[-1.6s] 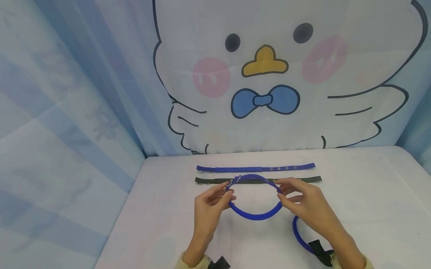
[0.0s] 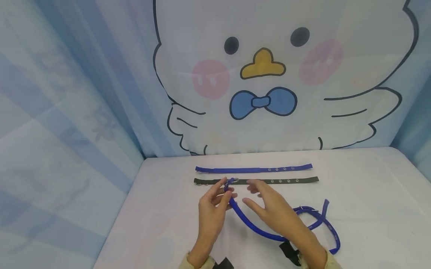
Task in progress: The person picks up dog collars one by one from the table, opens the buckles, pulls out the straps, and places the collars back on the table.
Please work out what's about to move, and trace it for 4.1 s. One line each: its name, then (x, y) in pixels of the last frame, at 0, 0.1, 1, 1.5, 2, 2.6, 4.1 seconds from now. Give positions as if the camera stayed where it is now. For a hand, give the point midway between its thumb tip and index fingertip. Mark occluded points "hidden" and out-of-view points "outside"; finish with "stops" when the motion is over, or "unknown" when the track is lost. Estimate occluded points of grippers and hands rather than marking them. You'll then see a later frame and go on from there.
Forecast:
blue dog collar: (273, 237) (272, 237) (257, 222) (255, 213) (253, 206) (247, 198) (255, 191)
left hand: (230, 183) (230, 184) (221, 185) (206, 181) (195, 180) (187, 181) (200, 184)
right hand: (246, 190) (242, 192) (238, 211) (250, 211) (266, 210) (292, 207) (308, 188)

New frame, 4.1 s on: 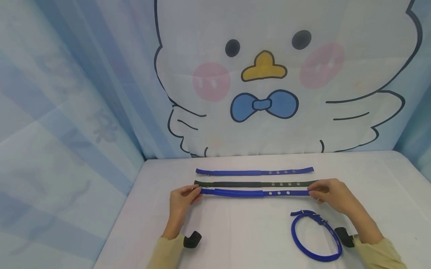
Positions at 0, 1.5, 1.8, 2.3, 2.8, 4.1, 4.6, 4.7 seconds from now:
blue dog collar: (315, 256) (315, 256) (315, 256) (315, 256) (315, 256) (312, 260) (305, 256) (303, 255)
left hand: (200, 186) (198, 186) (196, 187) (217, 191) (248, 201) (291, 225) (283, 218) (281, 213)
right hand: (309, 192) (312, 190) (317, 189) (319, 198) (311, 208) (307, 213) (300, 208) (298, 206)

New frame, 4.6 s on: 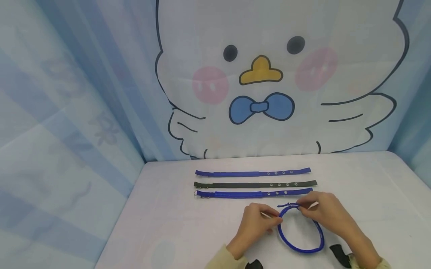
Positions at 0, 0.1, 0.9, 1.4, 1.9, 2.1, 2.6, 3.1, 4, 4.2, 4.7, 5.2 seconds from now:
blue dog collar: (301, 251) (299, 250) (275, 251) (269, 247) (266, 252) (267, 252) (267, 250) (262, 247) (260, 234) (255, 230) stops
left hand: (281, 217) (278, 212) (269, 208) (261, 204) (259, 206) (257, 205) (255, 205) (252, 205) (255, 203) (255, 199) (258, 206) (260, 209)
right hand: (297, 207) (295, 206) (275, 209) (263, 203) (262, 202) (261, 201) (262, 195) (258, 198) (263, 189) stops

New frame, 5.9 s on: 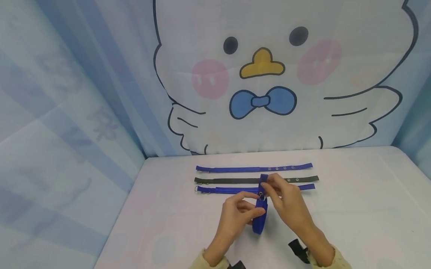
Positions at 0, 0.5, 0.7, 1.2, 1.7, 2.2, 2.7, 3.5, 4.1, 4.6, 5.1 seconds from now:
blue dog collar: (258, 228) (258, 232) (258, 235) (259, 233) (262, 235) (263, 236) (261, 232) (263, 229) (271, 243) (277, 255) (275, 256)
left hand: (262, 202) (261, 204) (259, 203) (254, 200) (250, 199) (252, 200) (241, 195) (230, 187) (234, 188) (239, 190) (242, 191)
right hand: (264, 184) (261, 188) (260, 191) (262, 196) (269, 198) (271, 202) (274, 203) (281, 199) (288, 195) (261, 201) (238, 205)

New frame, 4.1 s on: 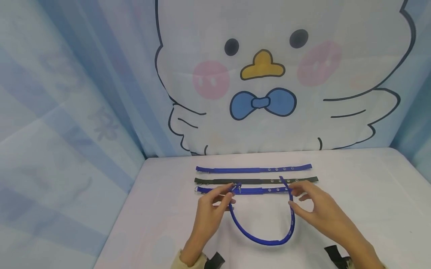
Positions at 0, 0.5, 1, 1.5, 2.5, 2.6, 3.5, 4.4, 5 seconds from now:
blue dog collar: (271, 243) (277, 255) (276, 256) (271, 262) (270, 254) (271, 253) (262, 221) (261, 211) (258, 205)
left hand: (234, 188) (239, 191) (242, 191) (243, 193) (231, 188) (229, 187) (210, 183) (197, 183) (191, 185)
right hand: (288, 196) (261, 201) (238, 205) (239, 205) (242, 217) (243, 218) (258, 220) (274, 220) (288, 217)

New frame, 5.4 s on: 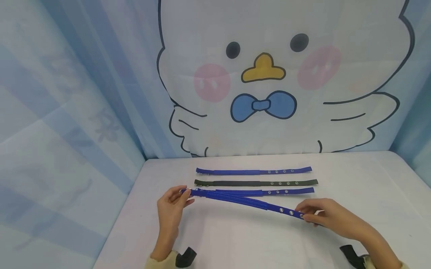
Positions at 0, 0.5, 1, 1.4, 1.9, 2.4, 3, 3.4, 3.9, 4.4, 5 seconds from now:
left hand: (191, 187) (191, 192) (194, 196) (196, 198) (195, 200) (195, 200) (197, 202) (196, 204) (196, 200) (196, 200) (195, 195)
right hand: (298, 215) (308, 212) (307, 208) (307, 204) (307, 203) (308, 204) (305, 207) (304, 216) (312, 204) (312, 202) (313, 192)

